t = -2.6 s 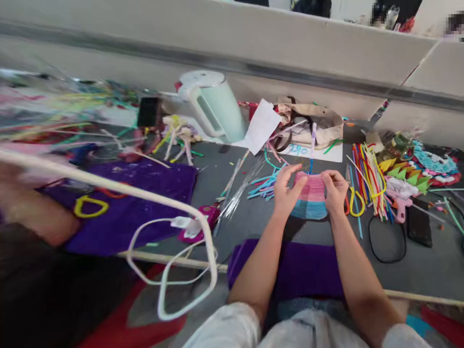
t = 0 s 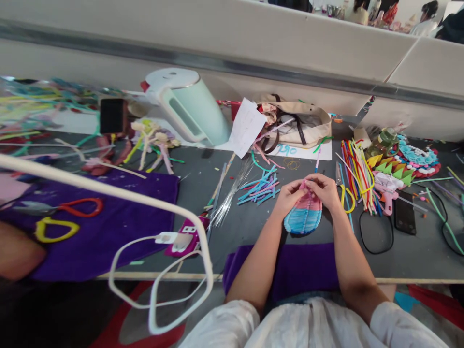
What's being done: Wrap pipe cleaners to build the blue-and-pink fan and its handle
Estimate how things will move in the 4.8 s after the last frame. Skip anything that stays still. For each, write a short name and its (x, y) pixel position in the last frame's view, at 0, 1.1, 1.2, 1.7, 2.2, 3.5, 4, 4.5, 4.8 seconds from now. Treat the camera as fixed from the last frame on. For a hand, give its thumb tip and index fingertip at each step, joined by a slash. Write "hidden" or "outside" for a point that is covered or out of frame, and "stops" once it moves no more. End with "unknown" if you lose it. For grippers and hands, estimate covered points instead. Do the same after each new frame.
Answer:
blue-and-pink pipe cleaner fan: (304, 209) (305, 212) (305, 213) (306, 213) (288, 185) (278, 160) (281, 161) (286, 165) (287, 167)
left hand: (309, 190)/(311, 183) (312, 193)/(312, 186) (311, 194)/(312, 186) (309, 193)/(310, 186) (297, 180)/(300, 176) (297, 180)/(292, 176) (297, 180)/(295, 179) (298, 184)/(296, 185) (300, 186)/(298, 188)
right hand: (308, 182)/(306, 181) (313, 186)/(310, 183) (313, 186)/(310, 182) (325, 174)/(324, 174) (320, 173)/(319, 174) (308, 179)/(306, 177) (308, 179)/(308, 181) (309, 179)/(313, 174) (310, 178)/(313, 173)

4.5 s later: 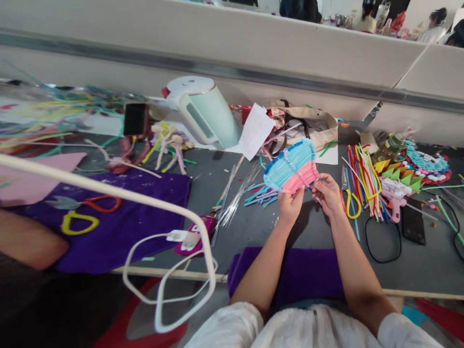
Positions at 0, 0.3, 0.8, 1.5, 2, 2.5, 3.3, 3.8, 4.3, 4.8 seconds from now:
blue-and-pink pipe cleaner fan: (293, 168) (294, 170) (282, 163) (300, 173) (313, 206) (302, 210) (303, 214) (304, 226) (305, 231) (306, 218)
left hand: (304, 187)/(302, 188) (306, 190)/(305, 192) (302, 184)/(301, 183) (305, 185)/(305, 185) (285, 177)/(292, 178) (305, 188)/(301, 184) (308, 192)/(306, 183) (315, 204)/(313, 191) (316, 205)/(316, 194) (311, 193)/(309, 189)
right hand: (315, 183)/(319, 178) (316, 181)/(320, 177) (314, 185)/(314, 176) (318, 184)/(315, 179) (325, 180)/(321, 177) (309, 190)/(307, 185) (318, 182)/(313, 182) (316, 197)/(317, 199) (319, 201)/(319, 204) (319, 194)/(316, 194)

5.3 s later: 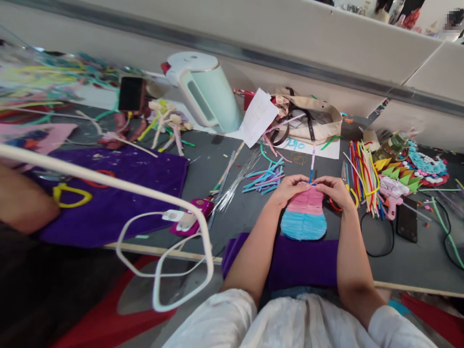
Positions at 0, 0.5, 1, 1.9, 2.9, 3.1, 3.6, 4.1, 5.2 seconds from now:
blue-and-pink pipe cleaner fan: (304, 212) (302, 214) (302, 221) (304, 206) (309, 202) (310, 205) (314, 209) stops
left hand: (311, 187)/(311, 182) (314, 192)/(314, 186) (314, 198)/(313, 188) (311, 181)/(306, 186) (309, 176)/(301, 183) (313, 181)/(305, 185) (314, 183)/(305, 188) (311, 183)/(309, 185) (309, 186)/(308, 186)
right hand: (316, 187)/(313, 184) (318, 188)/(317, 190) (317, 188)/(318, 192) (315, 178)/(310, 180) (319, 174)/(318, 178) (320, 173)/(319, 177) (318, 176)/(320, 178) (317, 177)/(317, 179) (315, 178)/(315, 181)

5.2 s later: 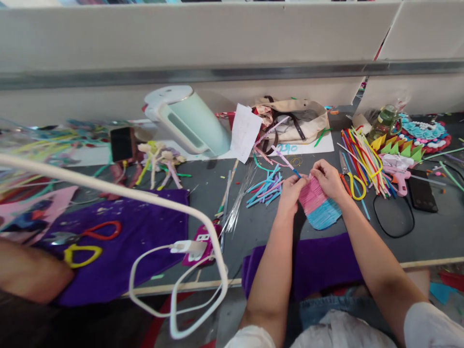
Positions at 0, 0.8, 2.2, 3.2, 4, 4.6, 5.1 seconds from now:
blue-and-pink pipe cleaner fan: (318, 202) (313, 200) (315, 202) (298, 148) (291, 157) (304, 143) (298, 144)
right hand: (313, 171)/(314, 174) (309, 173)/(304, 172) (318, 172)/(320, 175) (325, 159)/(329, 158) (308, 175)/(309, 175) (309, 171)/(310, 169) (305, 173)/(306, 173)

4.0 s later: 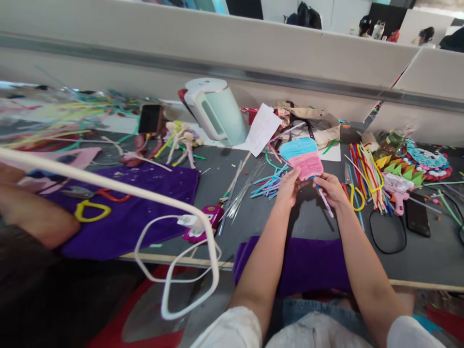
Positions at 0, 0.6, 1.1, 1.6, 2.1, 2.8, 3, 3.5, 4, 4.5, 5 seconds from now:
blue-and-pink pipe cleaner fan: (302, 159) (316, 150) (311, 149) (307, 155) (306, 148) (306, 147) (306, 148) (306, 153) stops
left hand: (303, 169)/(304, 171) (314, 176)/(313, 180) (311, 173)/(309, 173) (309, 174)/(306, 176) (311, 174)/(309, 174) (310, 174)/(307, 173) (310, 174)/(307, 174) (313, 176)/(310, 174) (314, 177)/(310, 175) (318, 181)/(312, 178) (315, 180)/(309, 173)
right hand: (315, 179)/(315, 179) (316, 175)/(317, 173) (312, 176)/(312, 176) (317, 172)/(317, 174) (317, 175)/(321, 178) (316, 179)/(319, 180) (316, 179)/(319, 179) (317, 175)/(320, 179) (321, 173)/(325, 178) stops

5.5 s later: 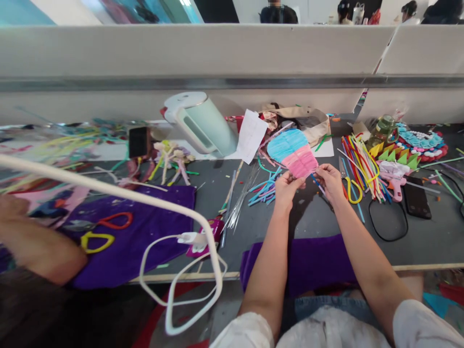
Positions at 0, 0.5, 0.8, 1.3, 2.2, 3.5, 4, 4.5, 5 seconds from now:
blue-and-pink pipe cleaner fan: (293, 153) (292, 151) (297, 154) (290, 151) (290, 154) (296, 150) (300, 149) stops
right hand: (316, 169)/(320, 169) (318, 169)/(317, 172) (315, 169)/(315, 173) (315, 169)/(316, 165) (311, 174)/(310, 170) (314, 169)/(317, 172) (315, 169)/(318, 170) (315, 168)/(319, 169) (311, 170)/(316, 171)

